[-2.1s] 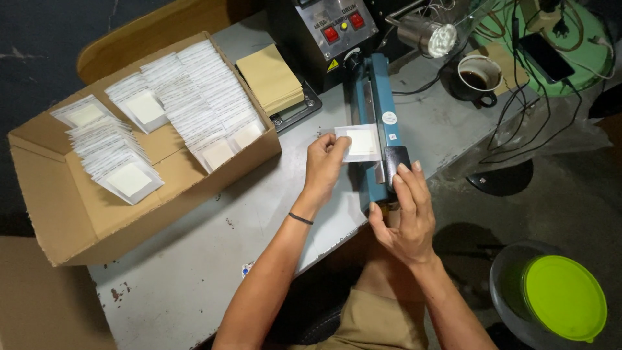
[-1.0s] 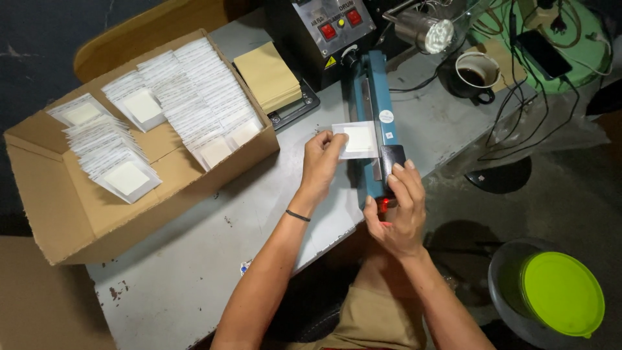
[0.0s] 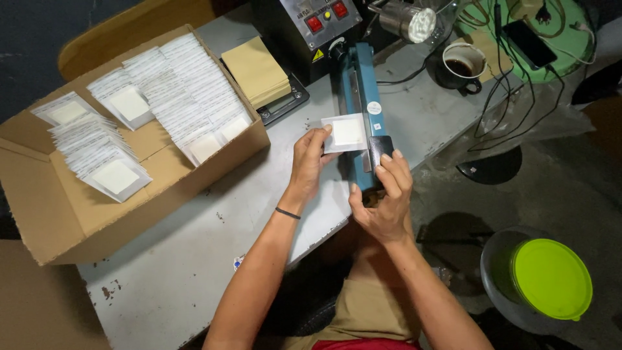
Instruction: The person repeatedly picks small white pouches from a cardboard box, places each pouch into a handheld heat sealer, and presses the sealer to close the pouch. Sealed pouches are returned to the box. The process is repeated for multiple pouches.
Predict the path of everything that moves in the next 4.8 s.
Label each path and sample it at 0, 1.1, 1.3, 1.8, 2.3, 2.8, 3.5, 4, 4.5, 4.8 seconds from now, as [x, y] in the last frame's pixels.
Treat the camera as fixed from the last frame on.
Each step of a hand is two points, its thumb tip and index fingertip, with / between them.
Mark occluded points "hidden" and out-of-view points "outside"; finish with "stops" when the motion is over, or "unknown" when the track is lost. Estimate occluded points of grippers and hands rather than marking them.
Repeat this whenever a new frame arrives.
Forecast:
small white pouch: [344, 133] [340, 129] [334, 128] [327, 141] [325, 136] [327, 137] [343, 129] stops
left hand: [330, 124]/[334, 137] [330, 127]/[327, 137] [324, 130]/[321, 131] [317, 154]/[319, 140] [314, 134]/[310, 141] [316, 130]/[315, 135] [334, 124]/[328, 137] [334, 123]/[327, 134] [334, 124]/[324, 139] [333, 123]/[323, 138]
right hand: [354, 184]/[377, 168] [367, 164]/[407, 128] [373, 192]/[407, 190] [343, 141]/[327, 152] [337, 141]/[331, 145] [353, 153]/[343, 158] [349, 187]/[384, 155] [350, 190]/[385, 152] [365, 170]/[410, 119] [362, 173]/[390, 129]

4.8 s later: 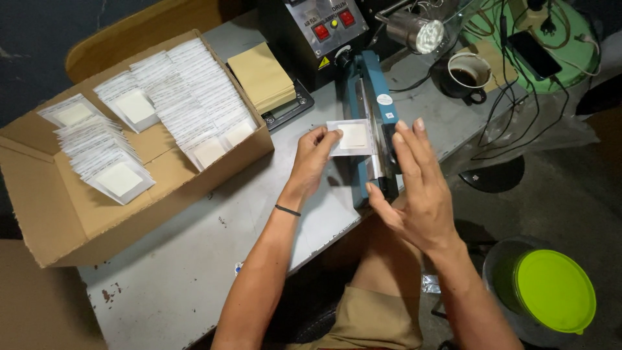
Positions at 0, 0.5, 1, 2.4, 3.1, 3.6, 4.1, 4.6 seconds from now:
small white pouch: [349, 137] [350, 138] [352, 137] [351, 139] [351, 139] [352, 139] [348, 139] [322, 150]
left hand: [339, 131]/[328, 146] [345, 132]/[337, 143] [344, 132]/[338, 143] [336, 126]/[344, 134] [339, 126]/[344, 135] [343, 131]/[340, 142] [339, 130]/[336, 142] [308, 140]/[300, 150]
right hand: [368, 182]/[398, 139] [361, 195]/[384, 161] [362, 194]/[383, 166] [357, 189]/[379, 172] [358, 189]/[380, 172] [370, 179]/[385, 164] [393, 178]/[445, 158] [329, 183]/[349, 160]

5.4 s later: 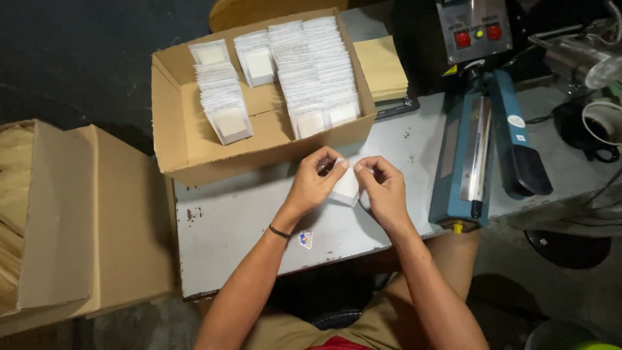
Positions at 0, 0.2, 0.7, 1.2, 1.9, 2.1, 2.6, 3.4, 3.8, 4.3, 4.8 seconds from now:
small white pouch: [346, 184] [346, 182] [347, 178] [347, 173] [292, 178] [262, 158] [241, 78] [259, 65] stops
left hand: [348, 163]/[346, 162] [347, 162]/[346, 163] [339, 158]/[343, 163] [332, 154]/[335, 157] [277, 187]/[274, 180] [245, 165]/[242, 152] [229, 80]/[227, 70] [237, 61]/[239, 57] [227, 51]/[228, 44] [223, 47]/[223, 42] [211, 32]/[209, 30]
right hand: [359, 166]/[357, 166] [362, 168]/[359, 169] [369, 165]/[365, 168] [352, 174]/[356, 176] [299, 182]/[307, 182] [274, 151]/[275, 159] [247, 109]/[243, 104] [251, 104]/[252, 96] [254, 102]/[251, 87] [253, 98]/[251, 81] [249, 93]/[249, 82]

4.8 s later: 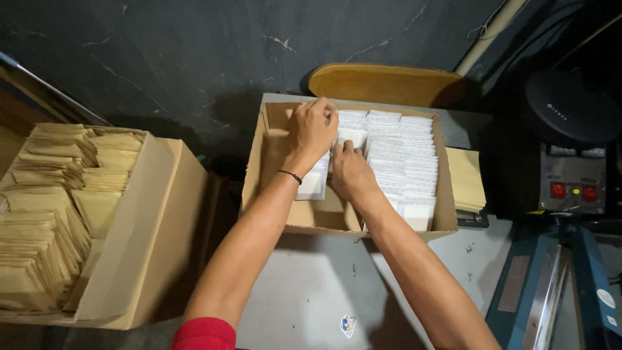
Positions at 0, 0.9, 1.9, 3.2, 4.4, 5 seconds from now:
small white pouch: [312, 185] [308, 185] [309, 186] [372, 218] [446, 272] [515, 283]
left hand: [334, 114]/[332, 112] [291, 189]/[287, 180] [289, 189]/[290, 189] [371, 241]/[357, 218] [461, 283]/[457, 282] [546, 289]/[533, 293]
right hand: [337, 166]/[340, 155] [322, 185]/[329, 182] [323, 191]/[326, 174] [397, 226]/[394, 230] [486, 337]/[474, 342] outside

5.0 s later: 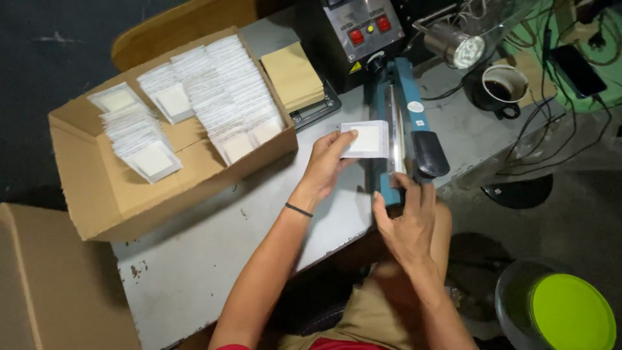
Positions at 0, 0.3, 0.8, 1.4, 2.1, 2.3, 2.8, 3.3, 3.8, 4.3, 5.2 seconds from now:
small white pouch: [364, 139] [374, 138] [376, 141] stops
left hand: [358, 129]/[357, 139] [370, 131]/[365, 142] [372, 136]/[367, 145] [376, 135]/[371, 145] [372, 136]/[368, 146] [375, 135]/[370, 146] [375, 136]/[370, 145] [371, 138]/[366, 147] [374, 136]/[369, 147] stops
right hand: [382, 193]/[397, 178] [376, 192]/[414, 171] [376, 191]/[416, 169] [377, 203]/[421, 177] [395, 192]/[428, 158] [392, 197]/[422, 167] [389, 204]/[410, 183] [388, 205]/[409, 184] [387, 203]/[410, 183] [389, 204]/[408, 187] [384, 197]/[409, 188]

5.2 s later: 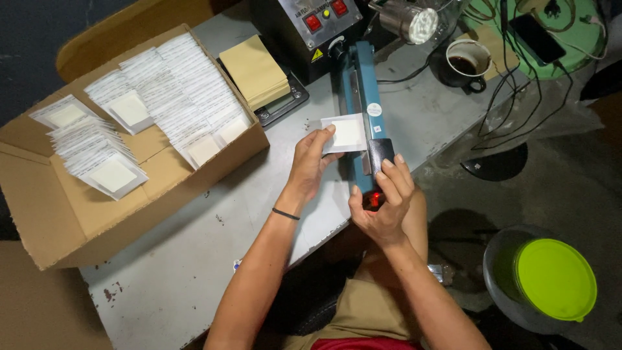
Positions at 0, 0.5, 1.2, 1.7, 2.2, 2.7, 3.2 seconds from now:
small white pouch: [344, 133] [344, 134] [344, 133] [322, 135] [265, 180] [248, 198] [240, 202]
left hand: [335, 126]/[338, 138] [337, 126]/[334, 144] [335, 129]/[332, 138] [312, 136]/[315, 142] [268, 175]/[264, 166] [234, 183]/[240, 188] [224, 185]/[231, 186]
right hand: [355, 187]/[378, 174] [356, 186]/[377, 175] [361, 173]/[391, 147] [332, 190]/[325, 195] [280, 163]/[279, 167] [261, 180]/[261, 184] [257, 178]/[263, 191]

